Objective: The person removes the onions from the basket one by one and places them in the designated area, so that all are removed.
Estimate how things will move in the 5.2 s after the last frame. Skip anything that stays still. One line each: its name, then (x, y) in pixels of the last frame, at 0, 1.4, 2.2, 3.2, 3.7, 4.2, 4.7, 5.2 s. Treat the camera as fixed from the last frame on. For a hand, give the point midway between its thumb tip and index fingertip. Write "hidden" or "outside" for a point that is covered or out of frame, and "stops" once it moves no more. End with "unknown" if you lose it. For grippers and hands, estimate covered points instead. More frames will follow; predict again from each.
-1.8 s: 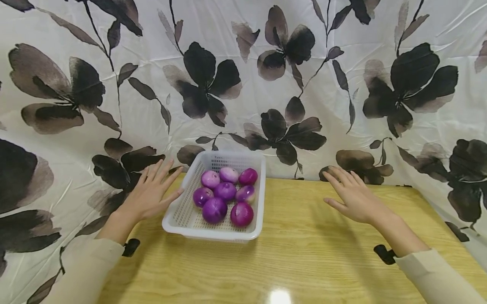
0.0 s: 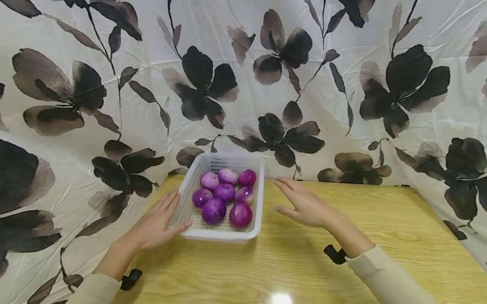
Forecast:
magenta onion: (240, 215) (240, 215) (238, 215) (232, 206) (241, 202) (255, 197) (269, 193) (278, 189)
right hand: (266, 192) (230, 210) (231, 216) (223, 204) (231, 201) (246, 197) (259, 192) (267, 188)

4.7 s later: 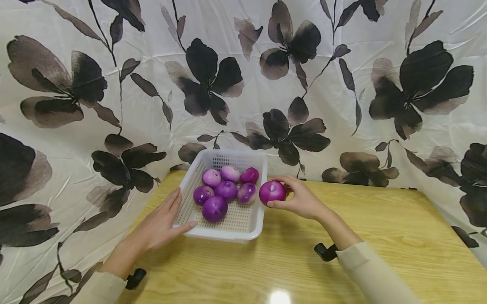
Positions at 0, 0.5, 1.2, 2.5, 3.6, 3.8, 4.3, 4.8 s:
magenta onion: (272, 193) (281, 189) (289, 183) stops
right hand: (262, 191) (270, 187) (280, 181) (278, 181) (288, 181) (288, 181) (283, 185) (277, 187)

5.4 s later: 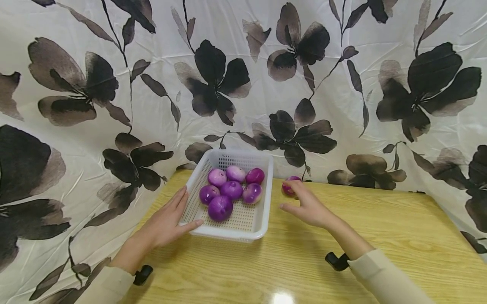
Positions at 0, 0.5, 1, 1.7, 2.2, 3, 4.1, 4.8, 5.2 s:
large deep purple onion: (220, 209) (220, 209) (220, 209) (220, 209) (220, 209) (212, 217) (221, 204) (259, 196) (280, 197)
right hand: (273, 192) (259, 196) (242, 201) (220, 202) (214, 202) (210, 215) (215, 204) (250, 198) (273, 197)

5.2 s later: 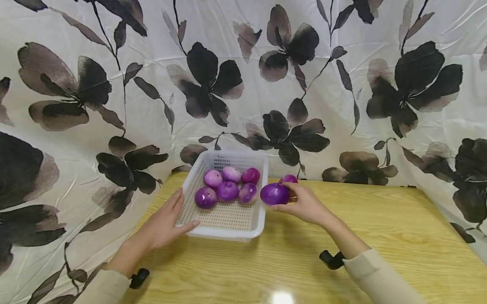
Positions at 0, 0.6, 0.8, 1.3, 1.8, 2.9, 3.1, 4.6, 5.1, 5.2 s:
large deep purple onion: (275, 195) (294, 195) (297, 195) (305, 195) (311, 190) stops
right hand: (268, 196) (287, 196) (290, 196) (298, 196) (304, 191) (308, 187) (308, 187) (312, 188) (311, 193) (311, 194)

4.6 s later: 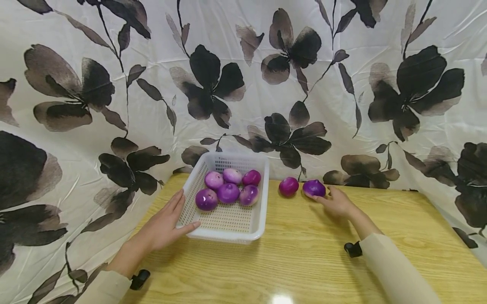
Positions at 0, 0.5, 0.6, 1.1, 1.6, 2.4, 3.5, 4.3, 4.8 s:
right hand: (313, 190) (312, 195) (312, 197) (305, 201) (289, 200) (265, 196) (242, 192) (239, 194) (239, 197)

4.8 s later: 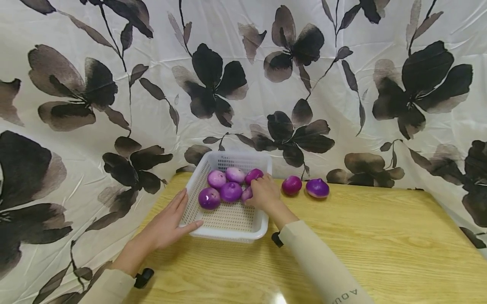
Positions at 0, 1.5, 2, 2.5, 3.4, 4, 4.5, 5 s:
pale purple streaked onion: (249, 195) (250, 186) (265, 183) (287, 186) (331, 187) (345, 188) (348, 191) (348, 192)
right hand: (242, 196) (242, 184) (257, 182) (278, 185) (322, 185) (337, 187) (339, 190) (341, 190)

